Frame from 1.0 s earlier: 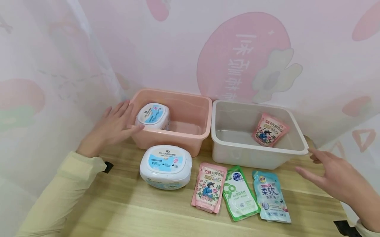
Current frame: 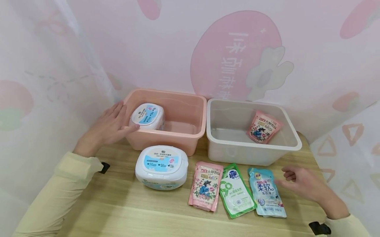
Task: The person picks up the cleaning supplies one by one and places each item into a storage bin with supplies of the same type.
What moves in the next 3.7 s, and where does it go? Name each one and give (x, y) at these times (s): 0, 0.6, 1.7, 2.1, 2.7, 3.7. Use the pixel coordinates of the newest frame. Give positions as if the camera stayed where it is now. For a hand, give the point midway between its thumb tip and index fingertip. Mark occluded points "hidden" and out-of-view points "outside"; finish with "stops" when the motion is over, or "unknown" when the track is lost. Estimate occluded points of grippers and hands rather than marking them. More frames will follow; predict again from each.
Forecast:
light blue detergent pouch: (267, 192) (267, 192) (265, 194) (265, 196) (267, 202) (278, 184)
right hand: (270, 175) (261, 175) (259, 180) (260, 182) (259, 184) (272, 174)

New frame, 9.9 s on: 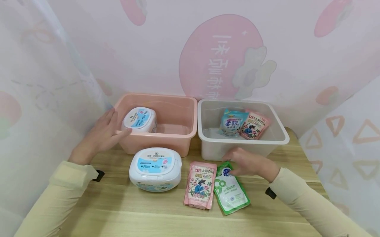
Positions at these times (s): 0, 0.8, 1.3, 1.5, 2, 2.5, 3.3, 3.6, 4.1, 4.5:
green and white detergent pouch: (230, 189) (230, 189) (230, 190) (230, 190) (227, 193) (228, 196) (232, 198) (237, 191) (247, 176) (251, 159)
right hand: (218, 168) (214, 172) (214, 171) (213, 172) (215, 176) (224, 181) (233, 181) (236, 178) (245, 167) (248, 150)

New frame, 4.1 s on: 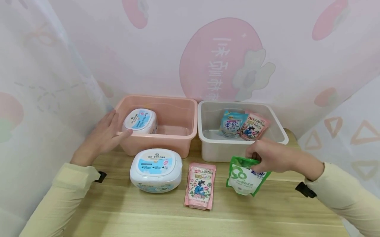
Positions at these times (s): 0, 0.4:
green and white detergent pouch: (247, 176) (251, 159)
right hand: (245, 167) (248, 150)

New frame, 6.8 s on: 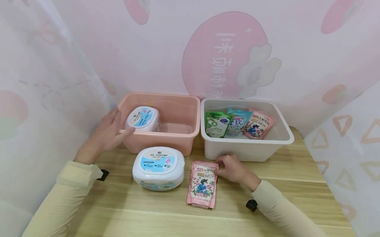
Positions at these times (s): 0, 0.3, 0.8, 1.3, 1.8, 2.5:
pink illustrated detergent pouch: (202, 184) (203, 184) (200, 186) (199, 186) (200, 182) (226, 152)
right hand: (207, 168) (206, 169) (207, 174) (207, 175) (206, 170) (229, 142)

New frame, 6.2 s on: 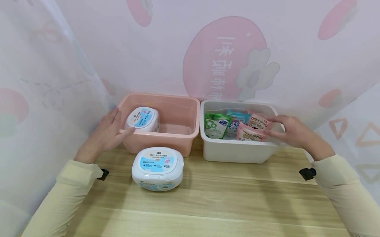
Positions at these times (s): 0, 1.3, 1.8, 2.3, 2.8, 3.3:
left hand: (123, 117) (124, 119) (130, 134) (148, 155) (153, 161) (157, 163)
right hand: (258, 126) (265, 130) (265, 130) unknown

